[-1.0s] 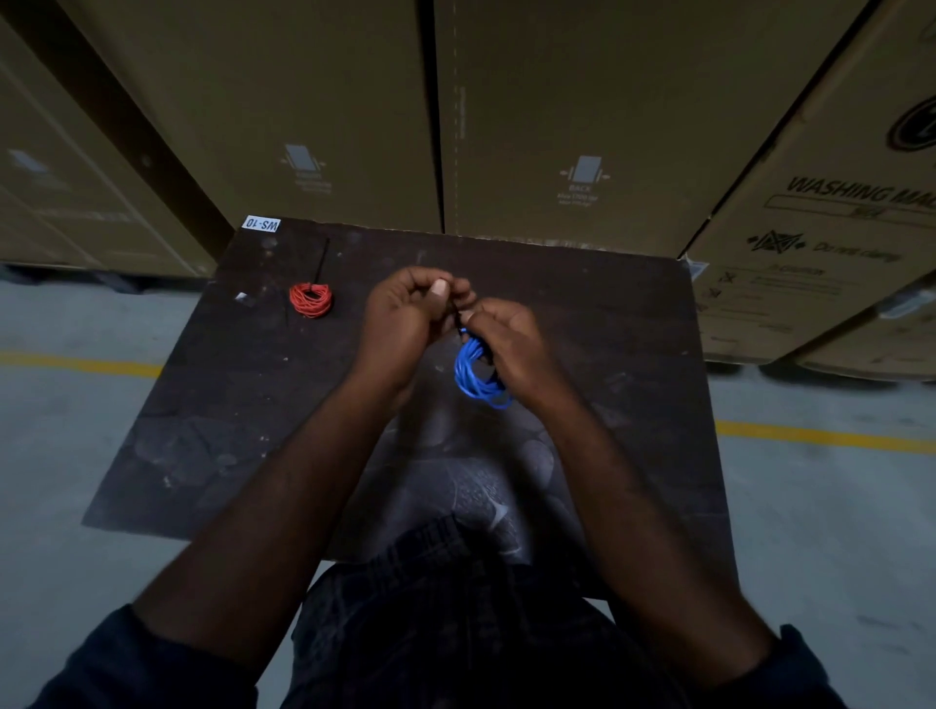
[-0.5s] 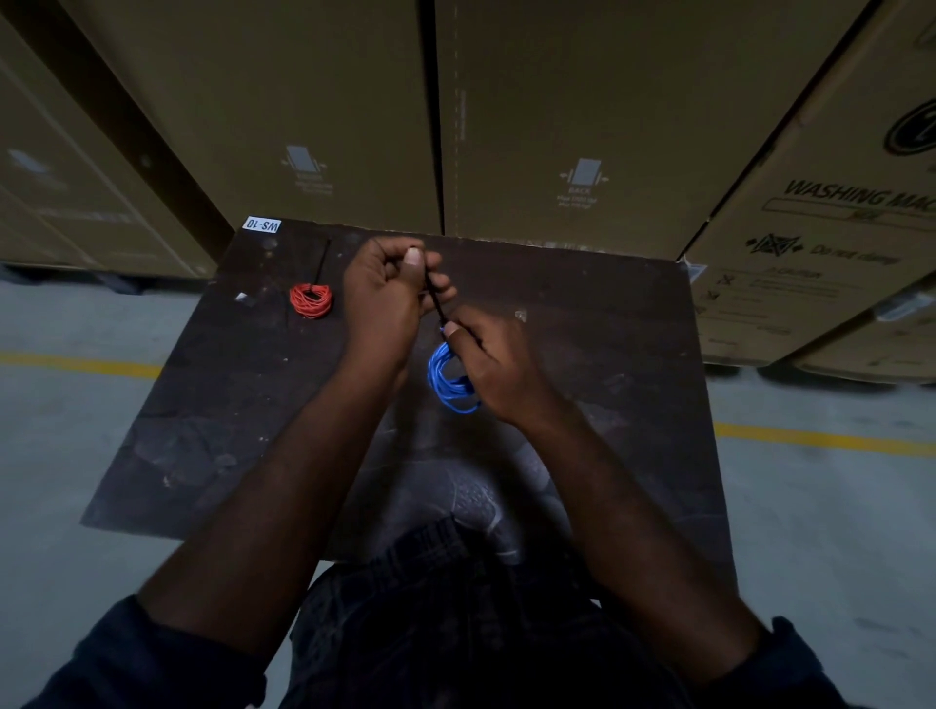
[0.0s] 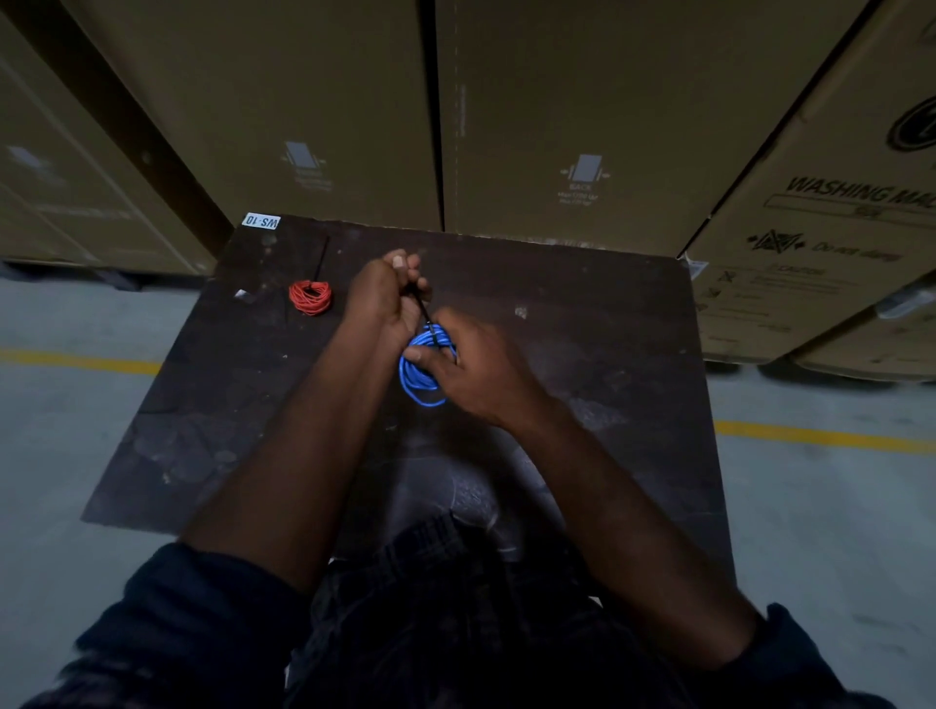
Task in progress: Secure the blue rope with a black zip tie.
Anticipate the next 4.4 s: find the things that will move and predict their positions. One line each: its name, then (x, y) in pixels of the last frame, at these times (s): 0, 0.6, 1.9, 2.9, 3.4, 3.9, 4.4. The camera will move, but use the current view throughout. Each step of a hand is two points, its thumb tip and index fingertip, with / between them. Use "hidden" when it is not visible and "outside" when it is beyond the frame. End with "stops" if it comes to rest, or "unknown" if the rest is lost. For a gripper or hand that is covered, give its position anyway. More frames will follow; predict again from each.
coiled blue rope: (429, 365) (462, 354) (447, 357) (444, 348) (443, 353) (431, 352) (392, 329)
black zip tie: (421, 304) (469, 307) (443, 282) (426, 283) (423, 293) (422, 288) (409, 276)
left hand: (402, 285)/(406, 256) (468, 286)/(467, 281) (445, 270)/(450, 290) (430, 273)/(438, 289) (431, 299)/(437, 300) (427, 284)/(435, 296) (394, 310)/(399, 316)
right hand: (411, 346)/(442, 348) (458, 329)/(468, 329) (444, 327)/(456, 329) (446, 300)/(448, 321) (442, 312)/(451, 335) (439, 311)/(445, 332) (407, 294)/(406, 308)

